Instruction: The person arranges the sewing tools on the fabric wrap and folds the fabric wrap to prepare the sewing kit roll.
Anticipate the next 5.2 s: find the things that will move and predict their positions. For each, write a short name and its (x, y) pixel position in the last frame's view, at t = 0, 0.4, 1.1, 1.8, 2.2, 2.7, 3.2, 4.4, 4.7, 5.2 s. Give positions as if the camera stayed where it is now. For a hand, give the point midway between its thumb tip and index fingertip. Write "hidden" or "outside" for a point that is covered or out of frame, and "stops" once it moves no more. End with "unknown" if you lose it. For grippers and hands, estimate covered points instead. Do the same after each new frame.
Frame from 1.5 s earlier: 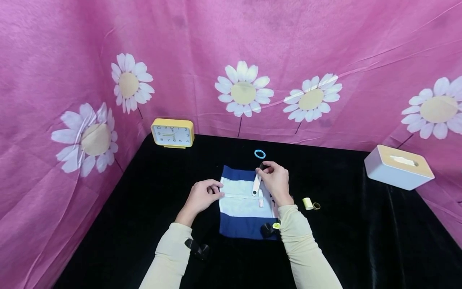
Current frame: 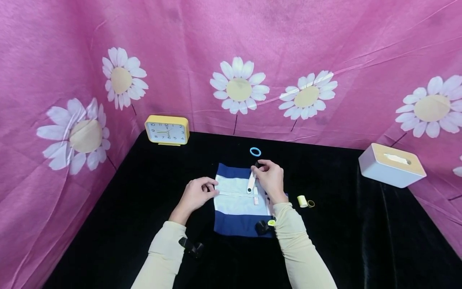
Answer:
white thread snips with black tip: (253, 178) (254, 178) (254, 177) (253, 177) (252, 178) (252, 178) (252, 179) (252, 179) (251, 181) (248, 189)
left hand: (222, 191) (235, 191) (250, 196) stops
right hand: (260, 165) (262, 164) (262, 164) (261, 164) (258, 166) (260, 166) (260, 165) (258, 166) (256, 168) (251, 175)

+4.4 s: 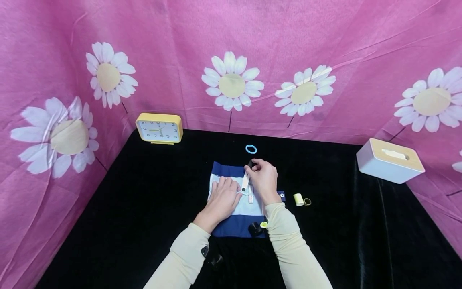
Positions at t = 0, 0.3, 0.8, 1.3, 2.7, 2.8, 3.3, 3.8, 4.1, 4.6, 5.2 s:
white thread snips with black tip: (247, 177) (246, 180) (243, 188) (244, 194) (244, 201) stops
left hand: (244, 194) (245, 195) (244, 195) (244, 195) (244, 196) (244, 196) (242, 197) (236, 196) stops
right hand: (253, 164) (251, 167) (247, 173) (245, 179) (246, 188) (246, 189) (246, 190) (266, 171) (300, 179) (315, 197) (315, 204)

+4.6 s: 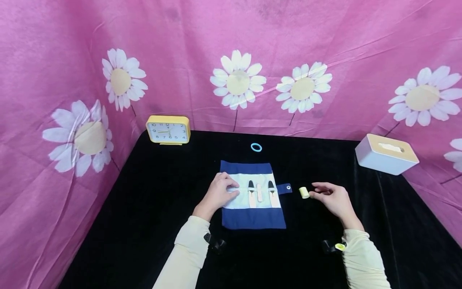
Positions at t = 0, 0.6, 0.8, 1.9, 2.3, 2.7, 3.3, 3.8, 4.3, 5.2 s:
brass thimble ring: (313, 193) (313, 193) (315, 190) (246, 179) (243, 182) stops
right hand: (318, 189) (319, 196) (321, 191) (249, 181) (246, 184) stops

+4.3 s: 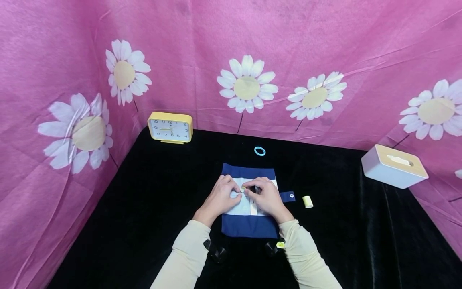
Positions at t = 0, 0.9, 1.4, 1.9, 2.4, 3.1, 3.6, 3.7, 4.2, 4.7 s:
right hand: (248, 190) (249, 188) (248, 189) (247, 193) (246, 194) (246, 194) (248, 195) (248, 195) (252, 190) (290, 183)

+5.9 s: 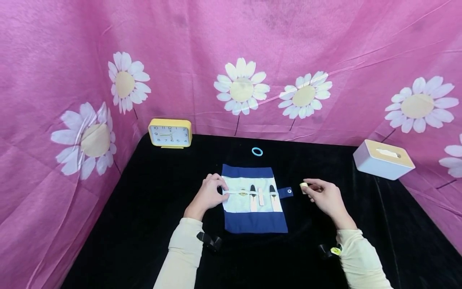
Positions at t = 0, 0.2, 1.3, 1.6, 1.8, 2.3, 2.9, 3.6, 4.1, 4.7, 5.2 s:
pale yellow thread spool: (304, 187) (298, 183) (233, 184) stops
right hand: (309, 185) (302, 180) (237, 182) (236, 183) (237, 182) (238, 182) (236, 183) (236, 185) (237, 188) stops

